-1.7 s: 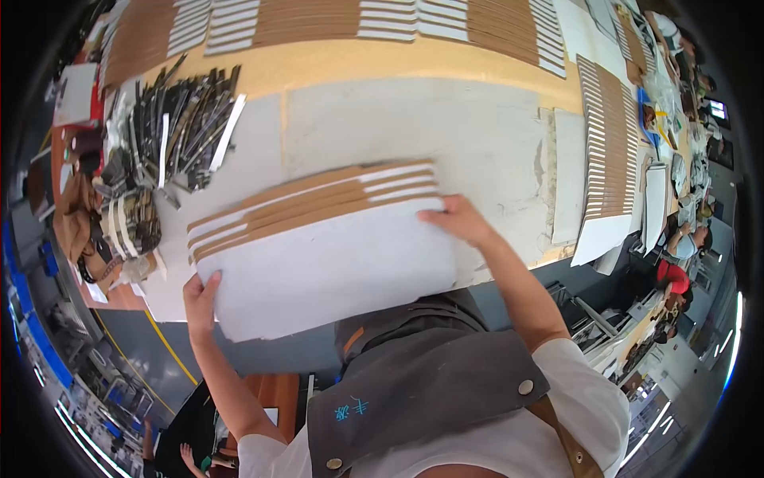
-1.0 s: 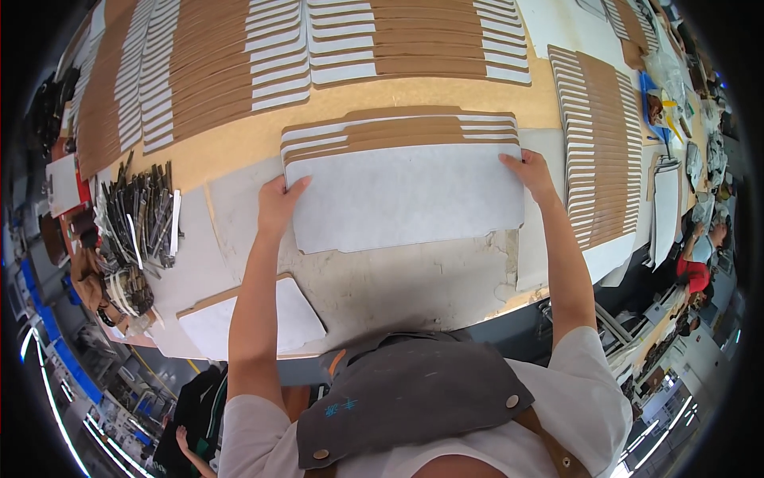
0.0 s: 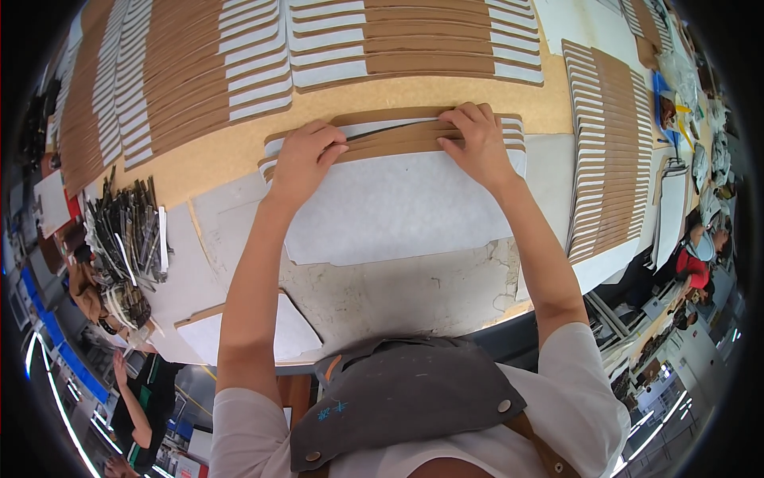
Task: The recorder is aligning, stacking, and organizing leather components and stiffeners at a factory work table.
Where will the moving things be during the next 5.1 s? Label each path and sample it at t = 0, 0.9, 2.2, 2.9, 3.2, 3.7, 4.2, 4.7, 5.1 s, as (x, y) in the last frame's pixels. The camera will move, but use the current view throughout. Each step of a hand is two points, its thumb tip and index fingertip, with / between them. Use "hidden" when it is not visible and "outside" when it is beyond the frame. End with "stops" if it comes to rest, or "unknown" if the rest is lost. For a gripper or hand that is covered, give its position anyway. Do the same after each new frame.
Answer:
left hand: (343, 148)/(336, 144) (275, 164)/(278, 166) (290, 174)/(284, 189) (283, 172)/(286, 180) (282, 171)/(284, 181) (283, 170)/(275, 189) (289, 175)/(276, 189) (350, 157)/(342, 151) (293, 181)/(285, 188)
right hand: (450, 138)/(448, 116) (501, 141)/(502, 141) (510, 138)/(515, 144) (508, 136)/(509, 143) (506, 137)/(509, 142) (504, 137)/(513, 144) (503, 139)/(514, 142) (452, 143)/(453, 123) (513, 149)/(516, 149)

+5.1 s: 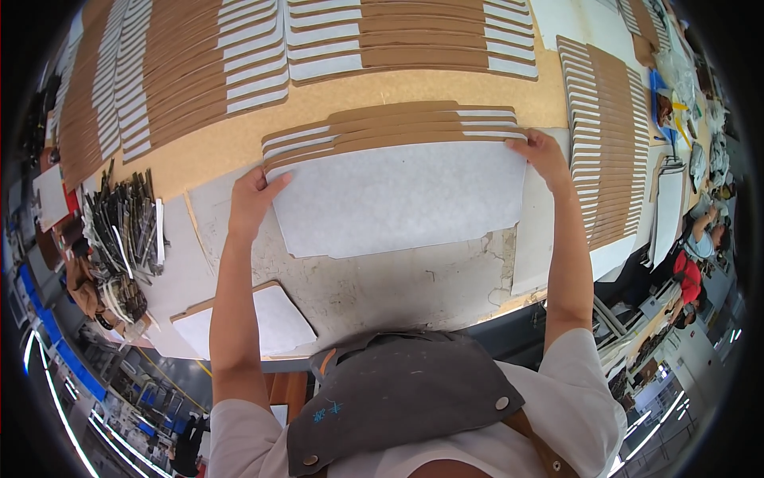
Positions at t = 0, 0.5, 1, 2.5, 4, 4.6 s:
stack of brown leather panels with white stiffeners: (243, 321) (243, 321) (243, 321) (243, 321) (227, 348) (221, 343)
left hand: (289, 174)/(280, 181) (286, 173)/(276, 190) (283, 170)/(269, 191) (290, 186)/(274, 204) (238, 288)/(233, 287) (237, 286)/(231, 281)
right hand: (508, 143)/(512, 144) (502, 143)/(504, 147) (501, 143)/(509, 153) (505, 157)/(508, 166) (273, 284)/(259, 274) (288, 287)/(267, 278)

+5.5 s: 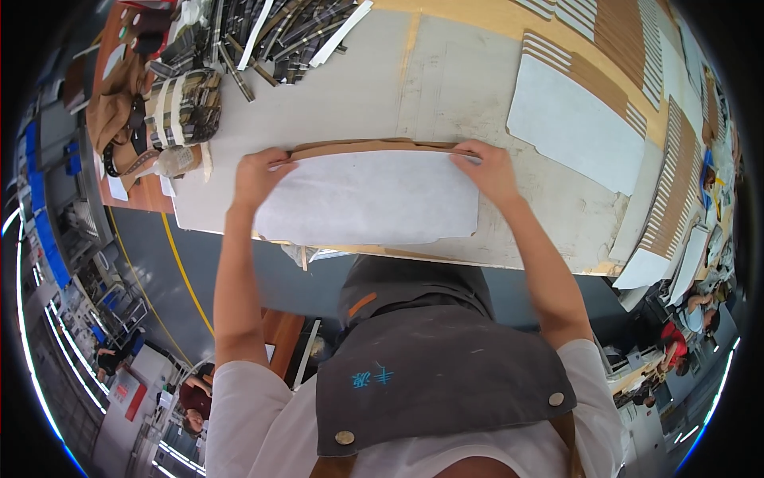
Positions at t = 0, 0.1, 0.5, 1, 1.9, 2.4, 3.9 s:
stack of brown leather panels with white stiffeners: (368, 195) (365, 193) (361, 200) (359, 199) (355, 200) stops
left hand: (294, 165)/(285, 155) (272, 176)/(265, 166) (268, 181)/(266, 173) (273, 167)/(260, 151) (294, 169)/(290, 167) (256, 178)/(261, 186) (321, 164)/(322, 163)
right hand: (455, 158)/(459, 150) (462, 159)/(467, 159) (458, 169)/(465, 171) (459, 165)/(472, 170) (432, 158)/(431, 148) (460, 160)/(464, 161) (414, 169)/(405, 159)

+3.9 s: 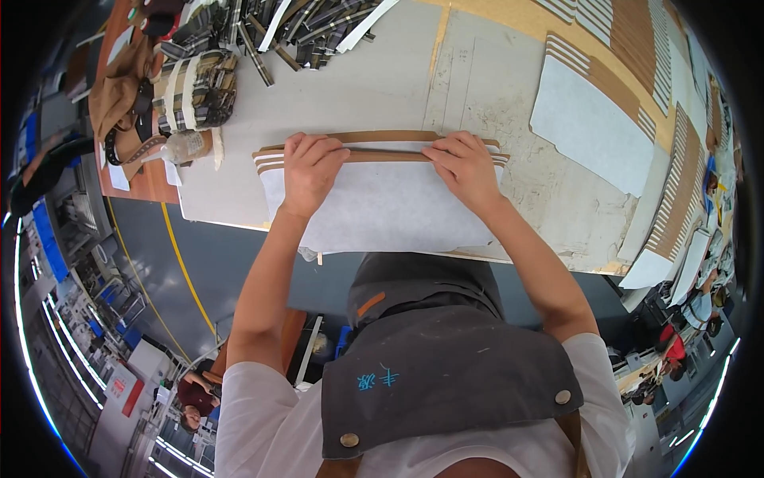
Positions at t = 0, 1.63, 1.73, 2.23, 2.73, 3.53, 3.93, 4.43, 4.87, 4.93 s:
stack of brown leather panels with white stiffeners: (381, 195) (379, 199) (379, 198) (379, 197) (380, 198) (382, 200) (377, 210) (379, 201) stops
left hand: (341, 154)/(343, 153) (275, 182)/(273, 191) (276, 181)/(272, 191) (275, 180)/(261, 198) (298, 157)/(291, 142) (258, 195)/(262, 191) (258, 185)/(260, 196) (270, 182)/(263, 199) (274, 175)/(262, 172) (277, 173)/(264, 168)
right hand: (436, 162)/(428, 153) (479, 162)/(490, 165) (479, 162)/(490, 165) (479, 164)/(494, 167) (474, 160)/(486, 138) (465, 165)/(472, 156) (474, 161)/(479, 156) (475, 167)/(487, 168) (482, 165)/(493, 156) (483, 160)/(494, 153)

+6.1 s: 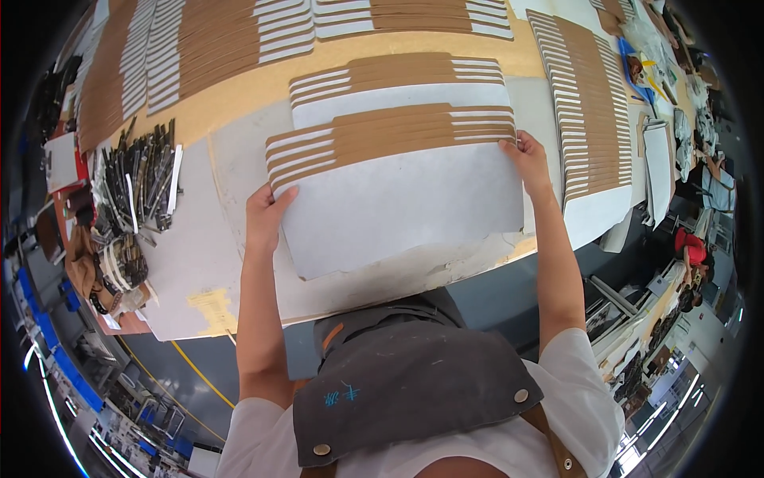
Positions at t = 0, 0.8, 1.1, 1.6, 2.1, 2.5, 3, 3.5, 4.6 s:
stack of brown leather panels with white stiffeners: (398, 186) (411, 167) (412, 166) stops
left hand: (294, 189)/(292, 183) (313, 174)/(310, 169) (313, 172)/(310, 167) (312, 171)/(310, 165) (311, 172)/(307, 166) (313, 170)/(308, 167) (314, 168)/(310, 165) (323, 148)/(310, 135) (365, 118)/(362, 109)
right hand: (500, 143)/(499, 137) (504, 133)/(502, 129) (505, 133)/(504, 128) (505, 132)/(505, 128) (503, 129)/(504, 130) (503, 130)/(505, 133) (504, 131)/(505, 132) (498, 121)/(504, 105) (465, 111)/(471, 107)

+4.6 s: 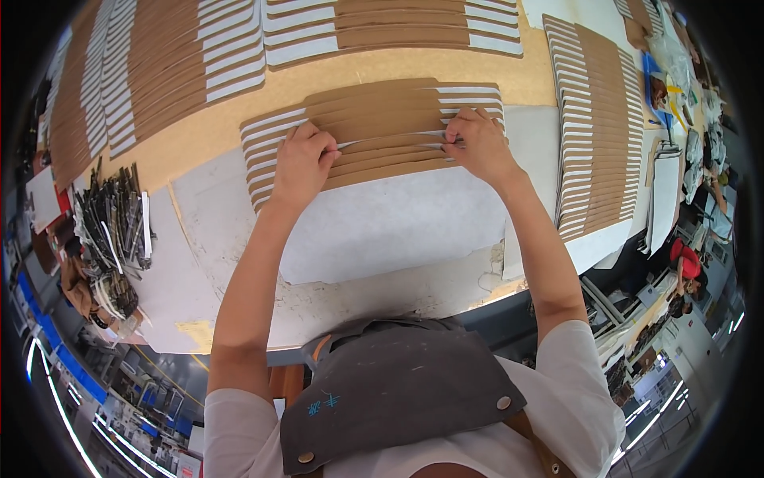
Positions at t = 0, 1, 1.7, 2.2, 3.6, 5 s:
left hand: (331, 152)/(327, 141) (272, 192)/(270, 197) (331, 180)/(328, 173) (275, 203)/(275, 208) (291, 190)/(276, 177) (274, 213)/(275, 222)
right hand: (450, 140)/(457, 135) (492, 153)/(496, 160) (437, 161)/(435, 153) (493, 168)/(494, 172) (490, 160)/(501, 149) (491, 172)/(491, 174)

